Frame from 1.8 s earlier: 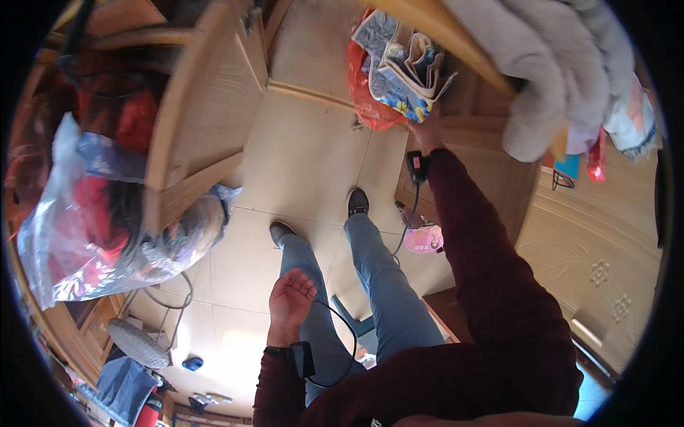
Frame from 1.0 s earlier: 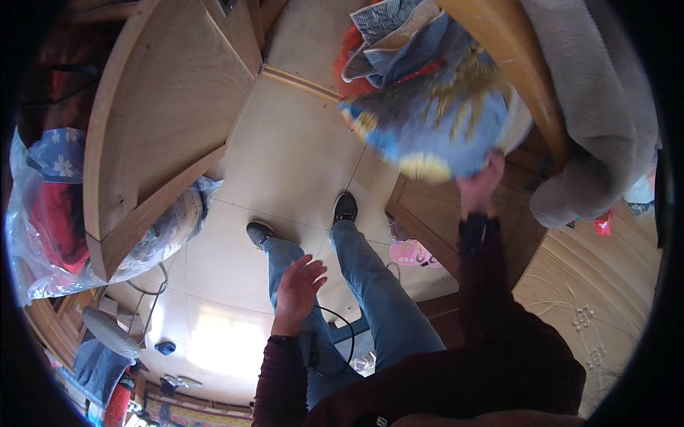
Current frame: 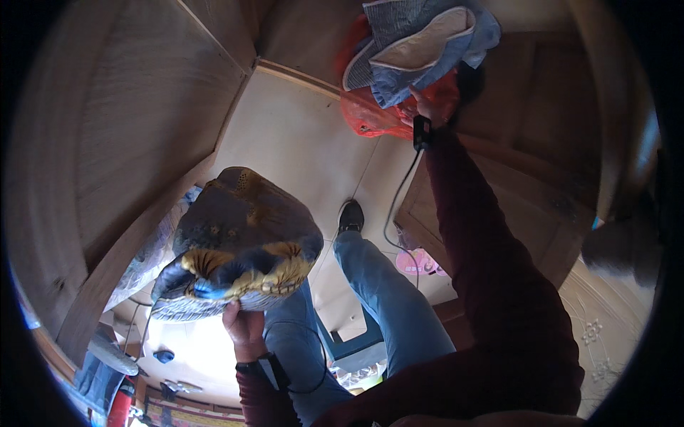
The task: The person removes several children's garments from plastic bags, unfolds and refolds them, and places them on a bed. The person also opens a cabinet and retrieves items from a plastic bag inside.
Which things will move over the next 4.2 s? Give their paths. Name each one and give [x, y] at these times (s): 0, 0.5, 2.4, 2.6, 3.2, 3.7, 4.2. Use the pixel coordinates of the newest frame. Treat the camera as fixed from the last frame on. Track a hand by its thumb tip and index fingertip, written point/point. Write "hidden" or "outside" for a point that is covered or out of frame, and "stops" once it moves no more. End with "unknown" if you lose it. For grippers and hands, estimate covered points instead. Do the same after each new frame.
blue floral quilted cloth: [240, 243] [245, 262] outside outside hidden [81, 349] [81, 349]
light blue quilted cloth with beige lining: [419, 48] [430, 50] outside outside hidden [103, 364] [103, 364]
left hand: [233, 305]/[235, 278] [225, 339]/[237, 323] outside outside outside [160, 391]/[161, 378] [117, 376]/[119, 368]
right hand: [408, 88]/[402, 95] [448, 92]/[438, 83] outside outside unknown

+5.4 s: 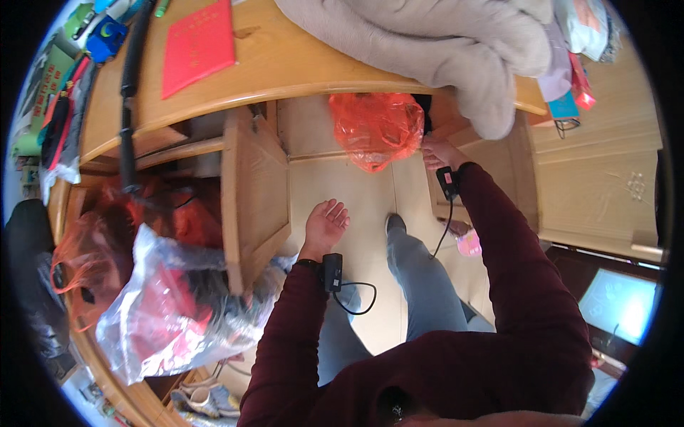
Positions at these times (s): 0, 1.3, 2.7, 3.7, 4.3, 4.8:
orange-red plastic bag: [376, 128] [329, 144] [330, 163] stops
black textured knit garment: [424, 109] [424, 109] [441, 112] [401, 139] [378, 146] [382, 177]
left hand: [325, 203]/[332, 203] [292, 160]/[289, 150] [356, 155]/[342, 130] [325, 122]/[355, 121] [322, 128]/[346, 122] [376, 144]/[381, 138]
right hand: [421, 146]/[420, 148] [395, 128]/[397, 119] [478, 121]/[465, 101] [471, 123]/[464, 114] [434, 140]/[425, 136] [391, 139]/[384, 139]

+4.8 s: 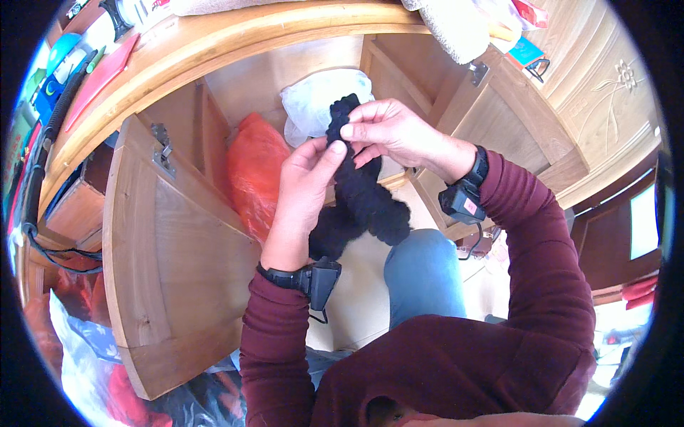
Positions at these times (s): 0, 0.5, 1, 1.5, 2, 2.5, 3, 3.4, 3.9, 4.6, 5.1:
black textured knit garment: [358, 192] [337, 197] [347, 188] [336, 149] [301, 166] [281, 156] [322, 151] [324, 159] [318, 103] [148, 37] [105, 65]
left hand: [332, 145]/[339, 141] [320, 160]/[319, 156] [297, 149]/[298, 143] [337, 175]/[330, 153] [249, 149]/[274, 128] [229, 154]/[250, 126] [221, 143]/[242, 133] [206, 138]/[234, 120] [244, 104]/[299, 56] [270, 216]/[283, 209] [273, 215]/[284, 211]
right hand: [349, 127]/[341, 133] [342, 156]/[339, 154] [359, 127]/[356, 125] [349, 86]/[345, 89] [340, 153]/[328, 143] [328, 152]/[328, 147] [362, 70]/[354, 75] [370, 103]/[365, 101] [325, 202]/[308, 185] unknown

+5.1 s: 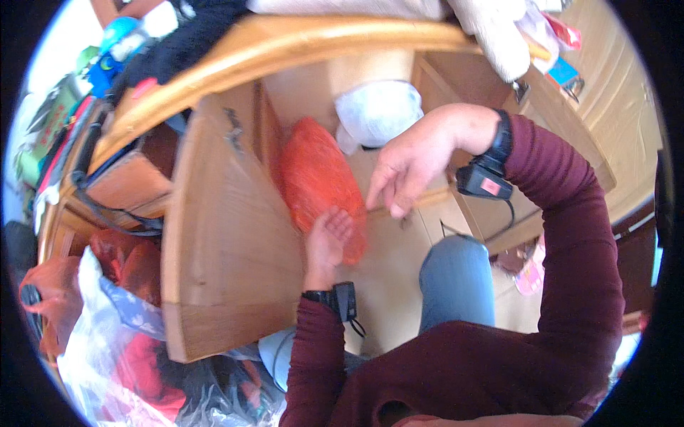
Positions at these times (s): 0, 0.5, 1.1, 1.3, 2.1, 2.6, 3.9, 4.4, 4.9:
white plastic bag with blue print: [377, 114] [377, 114] [377, 114] [380, 114] [399, 108] [283, 108] [320, 104] stops
smooth black garment: [377, 146] [377, 146] [377, 146] [377, 146] [377, 146] [377, 146] [420, 130] [426, 144] [421, 165]
left hand: [324, 211]/[335, 209] [331, 222]/[337, 222] [337, 235]/[342, 236] [336, 241]/[342, 241] [322, 153]/[353, 148] [246, 152]/[246, 140] [369, 146]/[355, 132] [378, 146]/[386, 143] [375, 177]/[378, 164]
right hand: [399, 208]/[373, 204] [436, 158]/[433, 159] [402, 144]/[404, 140] [403, 127]/[402, 125] [374, 124]/[362, 125] [380, 167]/[383, 167] [428, 90]/[411, 81] [459, 97]/[443, 90] [471, 89]/[463, 80]

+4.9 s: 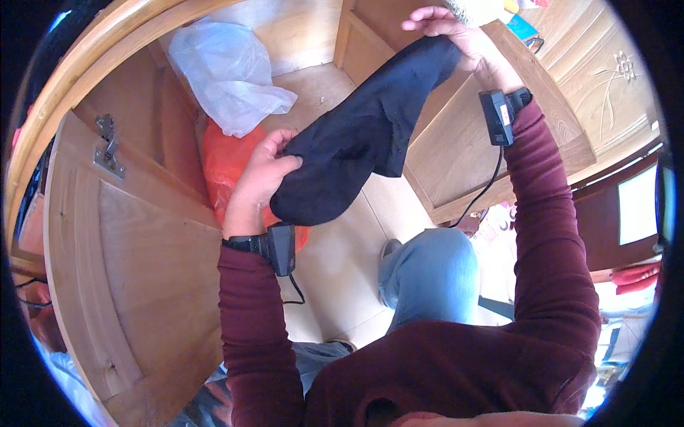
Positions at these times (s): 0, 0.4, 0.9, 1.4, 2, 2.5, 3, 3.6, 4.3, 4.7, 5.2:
orange-red plastic bag: [227, 165] [227, 165] [227, 165] [227, 165] [227, 165] [227, 165] [227, 165] [227, 165] [227, 165] [256, 179] [246, 179]
white plastic bag with blue print: [228, 75] [228, 75] [228, 75] [228, 75] [228, 75] [228, 75] [228, 75] [228, 75] [228, 75] [229, 75] [308, 84]
smooth black garment: [358, 133] [342, 119] [310, 160] [303, 127] [311, 143] [240, 162] [263, 160] hidden hidden hidden hidden
left hand: [300, 154]/[302, 137] [266, 130]/[287, 127] [260, 118]/[302, 108] [291, 133]/[301, 119] [313, 152]/[298, 122] [184, 166]/[208, 127] [178, 201]/[188, 173] [244, 209]/[247, 204] [245, 235]/[227, 234] [251, 229]/[244, 224] [228, 223]/[219, 217]
right hand: [420, 36]/[409, 25] [429, 19]/[424, 15] [339, 166]/[315, 144] [300, 102]/[305, 134] [304, 40]/[292, 74] [335, 74]/[314, 63] [245, 108]/[236, 110] [263, 136]/[240, 132] [276, 138]/[279, 131] [262, 102]/[259, 111] [364, 107]/[357, 103]

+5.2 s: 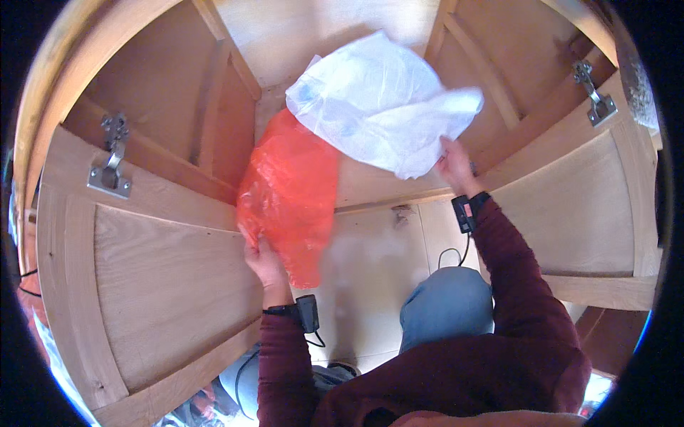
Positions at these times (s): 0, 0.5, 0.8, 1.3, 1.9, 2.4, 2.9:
orange-red plastic bag: [289, 194] [300, 168] stops
white plastic bag with blue print: [379, 105] [431, 100] [386, 137] [363, 166] [343, 168] [352, 150] [382, 105]
left hand: [262, 231]/[254, 221] [346, 187]/[329, 161] [291, 188]/[297, 180] [244, 237]/[252, 226] [323, 268]/[319, 271] [232, 178]/[229, 178] [311, 190]/[300, 181]
right hand: [443, 135]/[436, 128] [397, 153]/[386, 140] [367, 202]/[354, 187] [414, 189]/[417, 165] [428, 133]/[431, 135] [440, 123]/[443, 126] [425, 83]/[446, 65]

